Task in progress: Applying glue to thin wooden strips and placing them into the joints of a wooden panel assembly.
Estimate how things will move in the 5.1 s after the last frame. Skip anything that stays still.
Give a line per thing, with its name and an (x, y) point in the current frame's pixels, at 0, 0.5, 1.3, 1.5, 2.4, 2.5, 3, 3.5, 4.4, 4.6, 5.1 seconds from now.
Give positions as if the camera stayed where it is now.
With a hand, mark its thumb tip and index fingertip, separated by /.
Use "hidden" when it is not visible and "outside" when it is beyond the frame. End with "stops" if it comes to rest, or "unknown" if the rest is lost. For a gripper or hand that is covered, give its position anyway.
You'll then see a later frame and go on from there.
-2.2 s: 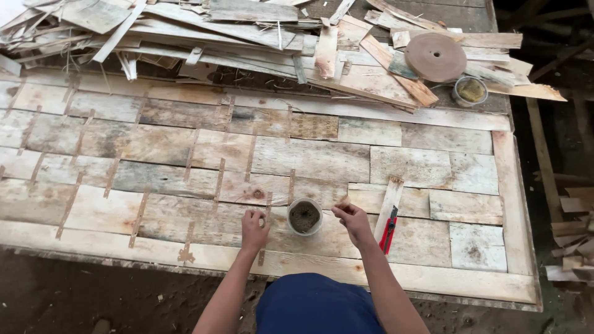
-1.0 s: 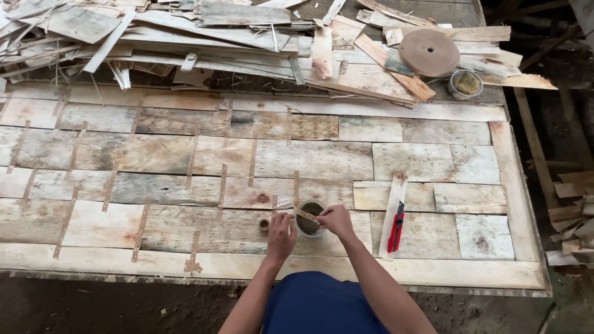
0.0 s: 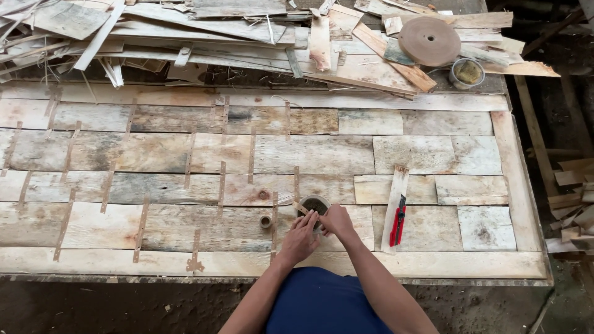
brown gummed tape strip: (303, 210) (303, 210) (304, 211) (304, 210) (320, 219) (323, 219) (328, 217) (346, 202) (349, 194) (350, 191) (354, 189)
left hand: (317, 236)/(317, 214) (319, 238)/(319, 214) (320, 241)/(318, 214) (320, 240)/(317, 214) (320, 238)/(317, 214) (320, 237)/(317, 213) (321, 237)/(316, 212) (322, 232)/(316, 209) (346, 198)/(348, 190) (345, 196)/(344, 187) (350, 191)/(345, 183)
right hand: (320, 220)/(319, 226) (319, 220)/(317, 225) (324, 218)/(320, 223) (326, 219)/(322, 223) (335, 222)/(334, 224) (336, 221)/(335, 224) (345, 218)/(344, 220) (359, 201)/(359, 206) (358, 198)/(356, 197) (359, 192)/(357, 189) (353, 190)/(356, 181)

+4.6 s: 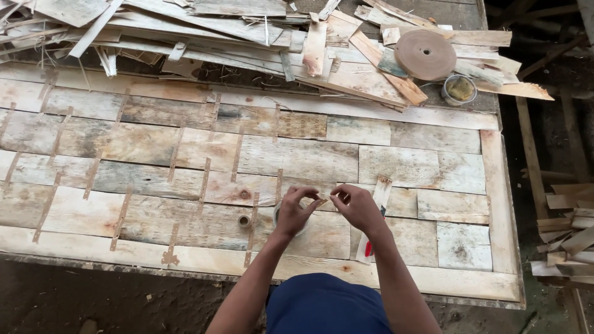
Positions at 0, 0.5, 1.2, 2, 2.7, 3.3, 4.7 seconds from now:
brown gummed tape strip: (324, 198) (327, 196) (327, 194) (326, 191) (327, 190) (330, 167) (325, 133)
left hand: (319, 202)/(319, 193) (323, 197)/(319, 189) (323, 195)/(317, 186) (319, 199)/(319, 188) (317, 206)/(315, 191) (324, 193)/(316, 182) (319, 157)/(316, 155)
right hand: (332, 199)/(331, 196) (325, 197)/(329, 188) (325, 195)/(328, 185) (333, 188)/(336, 177) (337, 181)/(340, 172) (339, 139)/(343, 130) (326, 113)/(327, 105)

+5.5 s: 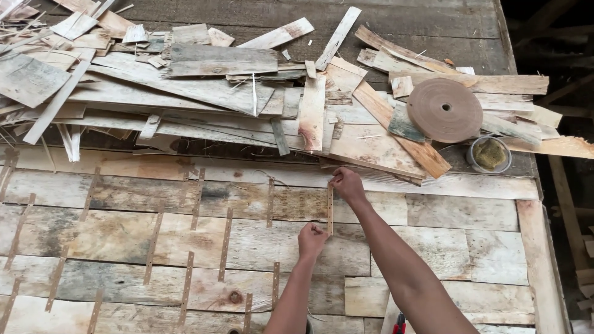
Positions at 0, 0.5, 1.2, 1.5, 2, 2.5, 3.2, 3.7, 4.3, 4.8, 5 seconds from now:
left hand: (327, 237)/(321, 234) (327, 236)/(321, 234) (326, 236)/(320, 233) (325, 236)/(321, 234) (324, 236)/(320, 234) (318, 233)/(324, 219) (317, 234)/(324, 219) (317, 234)/(324, 219) (319, 234)/(326, 219) (320, 236)/(326, 219) (325, 244)/(331, 225)
right hand: (331, 184)/(332, 176) (331, 185)/(333, 174) (329, 184)/(336, 182) (330, 184)/(336, 183) (330, 186)/(337, 185) (329, 189)/(339, 198) (329, 195)/(338, 202) (328, 199)/(338, 205) (330, 217)/(340, 217) (331, 229)/(341, 228) (336, 225)/(340, 227)

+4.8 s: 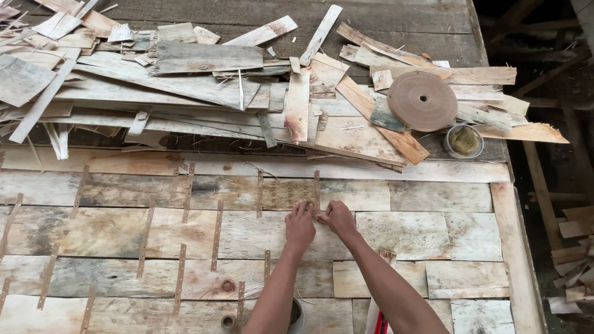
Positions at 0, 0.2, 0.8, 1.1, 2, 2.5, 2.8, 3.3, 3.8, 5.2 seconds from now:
left hand: (308, 222)/(313, 206) (313, 230)/(318, 212) (322, 232)/(319, 214) (322, 235)/(320, 214) (327, 242)/(319, 218) (328, 241)/(319, 218) (327, 241)/(319, 217) stops
right hand: (318, 216)/(328, 215) (322, 212)/(327, 214) (309, 193)/(312, 177) (311, 193)/(311, 178) (328, 191)/(316, 181) (331, 194)/(318, 179) (330, 192)/(316, 179) (327, 191)/(314, 174) (330, 194)/(315, 181) (318, 202)/(314, 191)

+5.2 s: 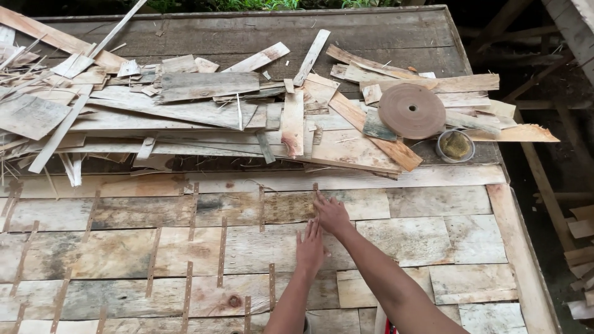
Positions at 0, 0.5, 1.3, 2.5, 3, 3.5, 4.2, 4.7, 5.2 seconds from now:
small brown tape roll: outside outside outside (237, 329) (239, 331) outside outside stops
red utility knife: (390, 328) (390, 328) (394, 333) outside outside outside stops
narrow pale veneer strip: (381, 320) (381, 320) (394, 313) outside outside outside stops
left hand: (330, 253)/(321, 224) (331, 252)/(322, 225) (306, 286)/(295, 295) outside/(237, 319) outside/(240, 322) outside outside/(277, 332) outside/(279, 329) outside
right hand: (319, 214)/(314, 204) (321, 224)/(315, 212) (375, 309)/(398, 316) outside outside (305, 332)/(311, 321) outside outside outside

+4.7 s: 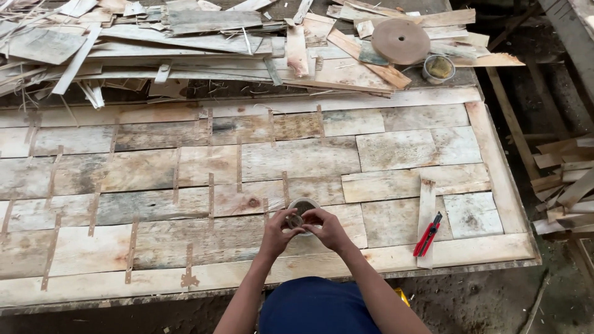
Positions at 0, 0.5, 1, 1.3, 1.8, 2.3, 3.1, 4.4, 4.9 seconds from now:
small brown tape roll: (293, 221) (293, 226) (295, 230) (294, 233) (293, 232) (297, 230) (299, 234) (295, 231) (293, 230)
left hand: (305, 230)/(297, 209) (304, 231)/(299, 217) (304, 226)/(305, 229) (305, 227)/(302, 238) (299, 226)/(300, 236) (303, 224)/(305, 234) (307, 225)/(308, 236) (303, 226)/(303, 235) (300, 225)/(302, 234)
right hand: (302, 226)/(301, 215) (301, 224)/(303, 214) (305, 223)/(307, 213) (309, 220)/(311, 212) (318, 215)/(322, 207) (325, 219)/(321, 220) (313, 216)/(311, 219) (330, 203)/(330, 202) (328, 203)/(327, 203)

